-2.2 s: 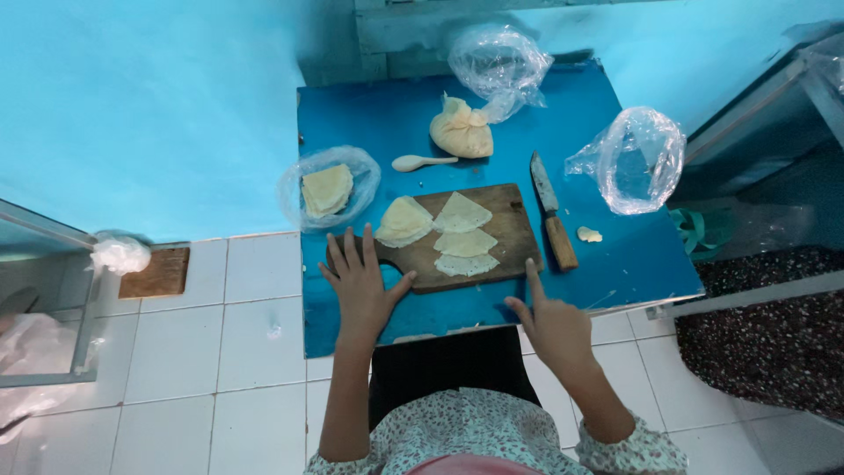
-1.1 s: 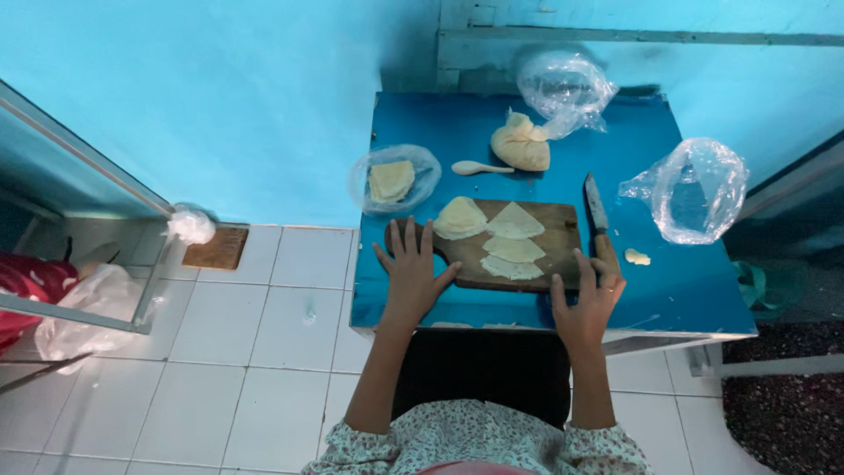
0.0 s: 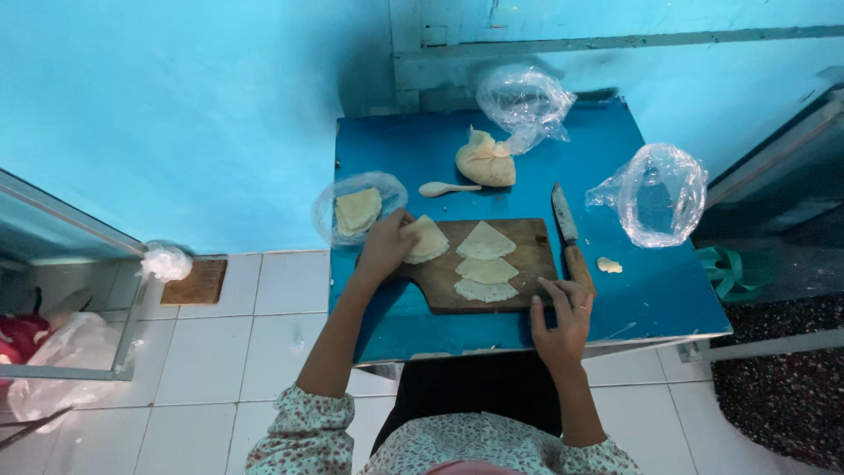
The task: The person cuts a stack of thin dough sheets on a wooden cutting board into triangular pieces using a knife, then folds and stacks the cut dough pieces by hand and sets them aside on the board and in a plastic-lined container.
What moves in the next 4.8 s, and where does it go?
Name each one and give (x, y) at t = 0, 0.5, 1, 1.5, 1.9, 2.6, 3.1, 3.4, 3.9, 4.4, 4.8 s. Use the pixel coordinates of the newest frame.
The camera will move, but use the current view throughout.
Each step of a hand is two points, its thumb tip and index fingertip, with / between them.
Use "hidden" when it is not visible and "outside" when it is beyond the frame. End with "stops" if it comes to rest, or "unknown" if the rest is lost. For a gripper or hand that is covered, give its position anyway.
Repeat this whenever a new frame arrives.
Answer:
left hand: (420, 235)/(412, 220) (416, 236)/(410, 218) (460, 263)/(460, 254) (464, 255)/(462, 249) (461, 258)/(456, 252) (464, 306)/(459, 299) (464, 302)/(461, 297) (467, 309)/(460, 305) (448, 298)/(442, 288) stops
right hand: (536, 298)/(542, 280) (537, 301)/(542, 299) (517, 280)/(526, 269) (510, 253)/(507, 235) (507, 257)/(504, 246) (504, 314)/(508, 305) (507, 304)/(509, 301) (515, 312)/(522, 308) (537, 320)/(549, 326) (603, 329)/(574, 294) (606, 367)/(577, 346)

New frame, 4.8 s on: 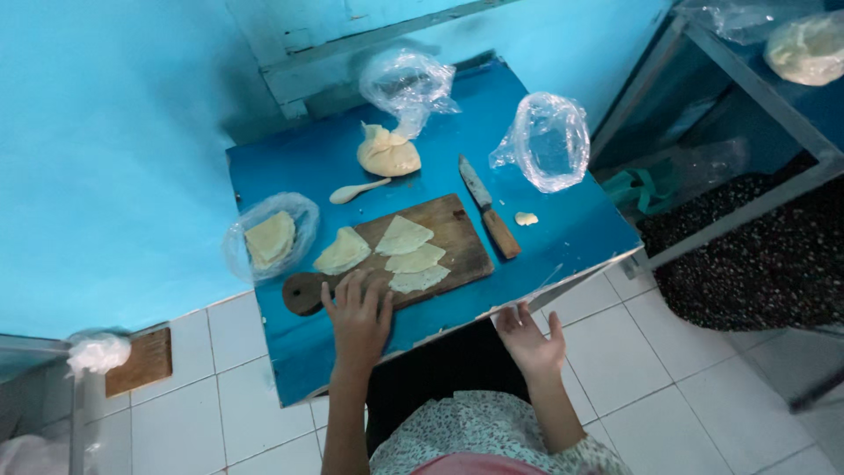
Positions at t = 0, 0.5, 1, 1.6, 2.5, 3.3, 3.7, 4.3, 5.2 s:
triangular dough piece: hidden hidden hidden hidden (348, 243) (439, 212) (443, 214) (432, 219) (432, 219)
left hand: (390, 295)/(381, 284) (390, 295)/(382, 283) (390, 293)/(381, 281) (331, 274)/(325, 266) (353, 241)/(340, 229) (435, 206)/(434, 190) (437, 216)/(438, 208) (357, 224)/(347, 219) (353, 223)/(347, 222)
right hand: (555, 309)/(524, 298) (542, 306)/(507, 293) (545, 318)/(524, 299) (529, 320)/(536, 293) (601, 307)/(584, 302) (448, 201)/(451, 201) (451, 210)/(451, 190) (461, 199)/(467, 191) (409, 229)/(411, 210)

